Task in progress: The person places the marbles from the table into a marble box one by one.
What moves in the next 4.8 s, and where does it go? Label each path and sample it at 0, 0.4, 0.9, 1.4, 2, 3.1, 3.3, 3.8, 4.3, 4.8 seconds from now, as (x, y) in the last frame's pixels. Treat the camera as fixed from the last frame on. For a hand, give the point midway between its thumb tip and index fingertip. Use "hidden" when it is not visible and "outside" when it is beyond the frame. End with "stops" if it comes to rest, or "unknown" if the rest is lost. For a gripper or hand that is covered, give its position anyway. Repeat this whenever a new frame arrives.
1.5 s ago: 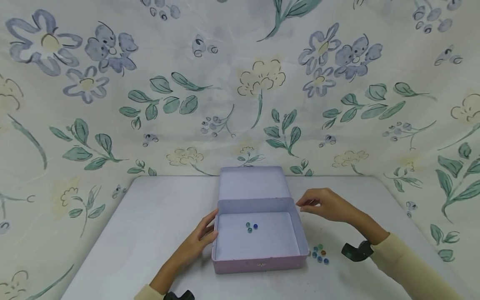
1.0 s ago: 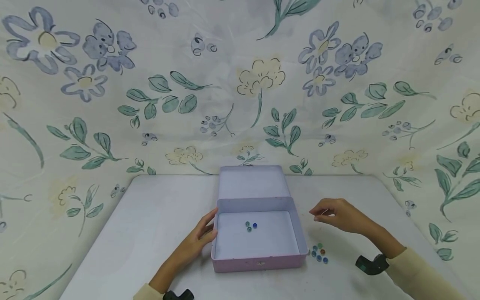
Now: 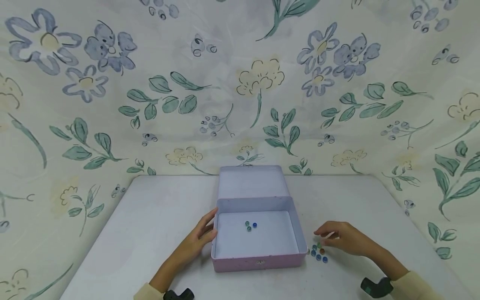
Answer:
light green marble: (319, 245) (319, 245) (319, 245) (320, 244) (320, 241) (320, 228) (319, 224) (310, 214) (292, 205) (265, 202)
right hand: (304, 237) (304, 241) (304, 242) (304, 244) (305, 238) (306, 228) (305, 224) (296, 215) (278, 206) (253, 204)

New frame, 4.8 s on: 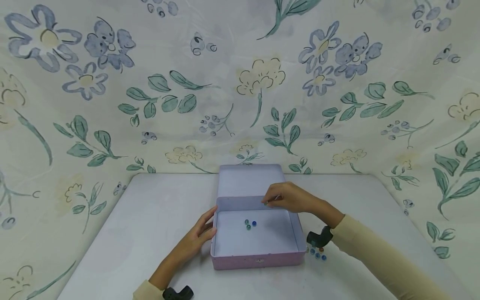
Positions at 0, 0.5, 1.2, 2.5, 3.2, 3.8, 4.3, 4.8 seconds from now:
light green marble: (265, 203) (250, 209) hidden (253, 223) stops
right hand: (253, 204) (236, 210) (235, 220) (245, 209) (275, 207) (297, 217) (307, 232) (309, 242)

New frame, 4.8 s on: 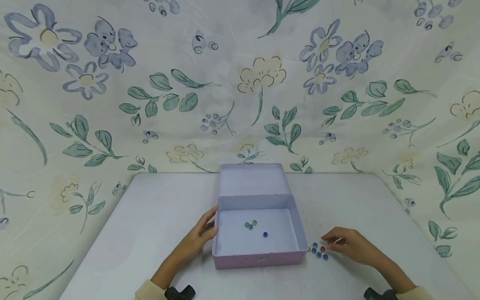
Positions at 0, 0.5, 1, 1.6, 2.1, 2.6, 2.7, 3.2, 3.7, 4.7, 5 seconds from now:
red marble: (323, 249) (323, 249) (322, 248) (325, 244) (324, 233) (315, 218) (311, 215) (291, 204) (268, 201) (248, 212) (247, 216)
right hand: (310, 241) (308, 243) (307, 246) (309, 240) (311, 232) (301, 217) (298, 215) (277, 204) (256, 202) (235, 212) (235, 216)

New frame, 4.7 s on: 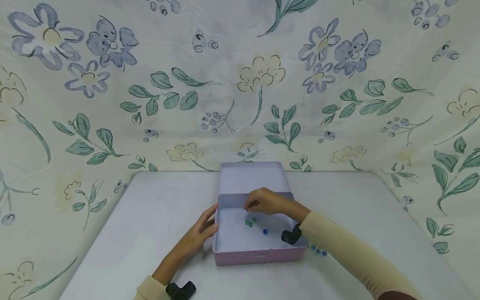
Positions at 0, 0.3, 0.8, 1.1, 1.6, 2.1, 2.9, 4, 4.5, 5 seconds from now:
red marble: (247, 209) (247, 213) (249, 217) (249, 217) (255, 218) stops
right hand: (235, 210) (235, 213) (236, 218) (236, 217) (243, 203) (271, 200) (300, 219) (300, 239) (300, 241) (303, 234)

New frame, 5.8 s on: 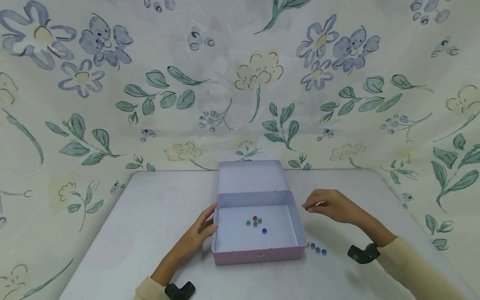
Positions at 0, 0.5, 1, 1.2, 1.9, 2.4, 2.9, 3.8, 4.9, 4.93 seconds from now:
teal-blue marble: (306, 208) (288, 205) (267, 201) (258, 203) (247, 212) (248, 219) stops
right hand: (293, 209) (275, 205) (255, 201) (246, 205) (236, 213) (236, 217) (236, 219) (269, 200) (306, 235) (306, 236)

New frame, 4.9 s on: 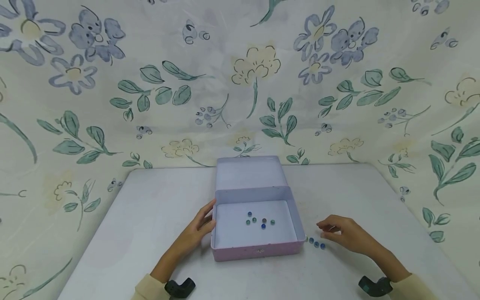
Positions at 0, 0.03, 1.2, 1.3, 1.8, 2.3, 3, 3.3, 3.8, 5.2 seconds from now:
blue marble: (323, 246) (323, 246) (322, 245) (321, 245) (322, 237) (314, 214) (279, 196) (269, 197) (257, 199) (254, 208)
right hand: (305, 229) (305, 230) (306, 244) (306, 244) (309, 237) (299, 214) (266, 198) (256, 198) (245, 200) (241, 209)

